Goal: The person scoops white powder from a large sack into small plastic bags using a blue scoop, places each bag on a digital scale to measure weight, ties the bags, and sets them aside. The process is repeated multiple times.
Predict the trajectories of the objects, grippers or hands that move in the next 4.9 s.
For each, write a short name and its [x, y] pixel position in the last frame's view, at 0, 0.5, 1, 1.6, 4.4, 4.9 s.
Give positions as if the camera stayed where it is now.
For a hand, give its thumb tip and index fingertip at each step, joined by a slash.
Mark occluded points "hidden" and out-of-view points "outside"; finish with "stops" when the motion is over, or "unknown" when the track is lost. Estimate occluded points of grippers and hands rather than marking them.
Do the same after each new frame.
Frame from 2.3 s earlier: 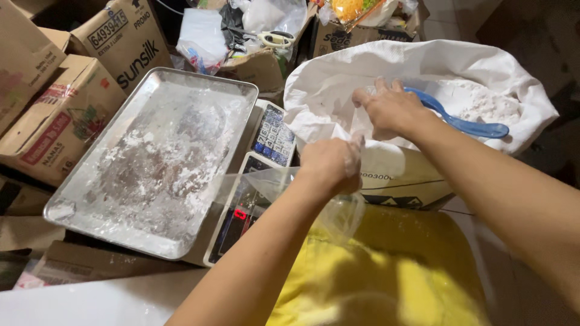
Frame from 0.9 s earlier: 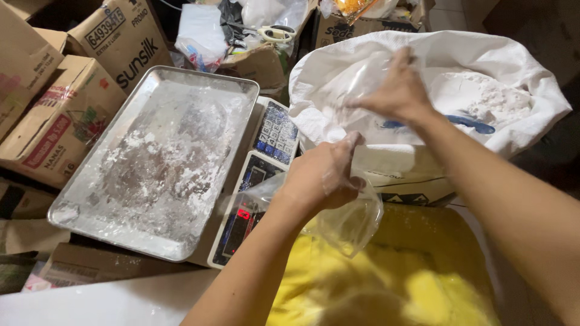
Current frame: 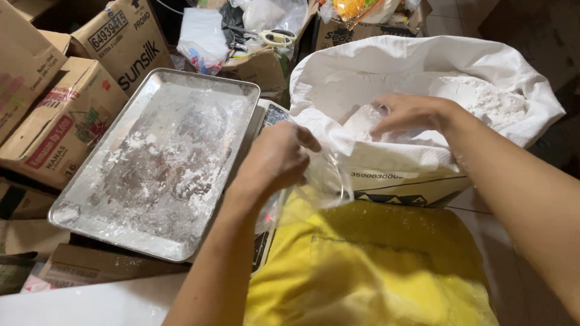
clear plastic bag: [313, 181] [275, 139] [302, 125] [332, 118] [355, 80] [342, 97]
translucent plastic scooping container: [364, 122] [366, 121] [392, 96] [435, 61] hidden outside
left hand: [298, 156]/[317, 149] [270, 96]/[278, 90] [316, 83]/[316, 91] [350, 78]/[352, 85] [358, 28]/outside [349, 44]/outside
right hand: [375, 137]/[371, 116] [387, 117]/[391, 119] [430, 78]/[433, 81] [474, 46]/[475, 46] unknown

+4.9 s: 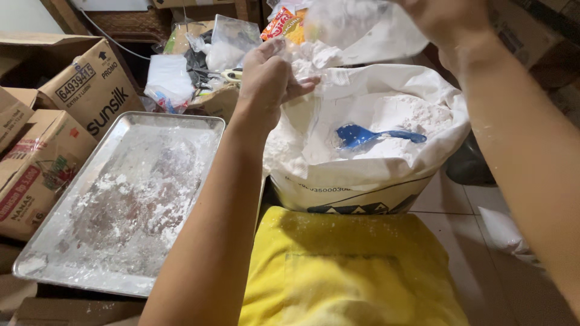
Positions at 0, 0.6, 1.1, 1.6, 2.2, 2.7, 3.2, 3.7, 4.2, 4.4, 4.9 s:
clear plastic bag: [290, 122] [260, 107] [246, 117] [245, 122] [256, 133] [283, 140] [292, 151] [291, 152] [284, 153] stops
translucent plastic scooping container: [362, 29] [327, 101] [309, 135] [325, 150] [348, 109] [375, 55] [351, 61] [327, 57] [360, 86] [364, 87] [345, 64]
left hand: [286, 78]/[281, 38] [236, 33]/[238, 35] [225, 66]/[224, 21] [219, 73]/[218, 31] [253, 59]/[262, 42] [308, 63]/[310, 50] [318, 75]/[326, 64] [296, 94]/[311, 69] [288, 96]/[291, 65] [291, 98]/[293, 67] [291, 98]/[298, 80]
right hand: outside/[394, 5] [327, 128]/[349, 73] [321, 148]/[312, 115] [326, 140]/[328, 138] [370, 94]/[371, 92] [393, 31]/[406, 18] [336, 52]/[358, 18] [304, 59]/[321, 14] [377, 61]/[388, 66] [389, 65]/[394, 65] [336, 78]/[363, 25]

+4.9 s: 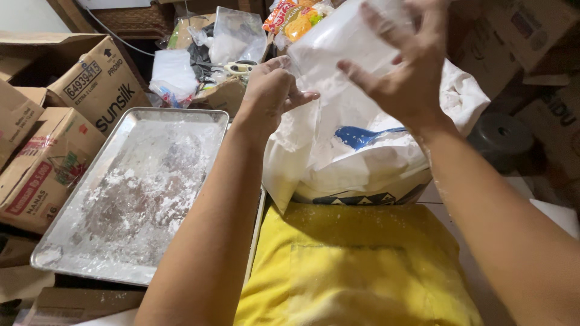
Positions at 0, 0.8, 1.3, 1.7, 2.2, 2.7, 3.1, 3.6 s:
clear plastic bag: [288, 145] [280, 137] [165, 115] [85, 162] [77, 175] [75, 175] [82, 169] [62, 169]
translucent plastic scooping container: [349, 50] [313, 120] stops
left hand: [294, 87]/[301, 68] [266, 88]/[272, 54] [117, 39]/[109, 29] [20, 151]/[10, 99] [5, 157]/outside outside outside [171, 139]/[166, 133]
right hand: [339, 63]/[366, 6] [331, 114]/[327, 105] [200, 158]/[193, 134] [151, 187]/[145, 139] [149, 194]/[135, 146] [157, 190]/[143, 145] [167, 179]/[164, 150] [218, 144]/[215, 124]

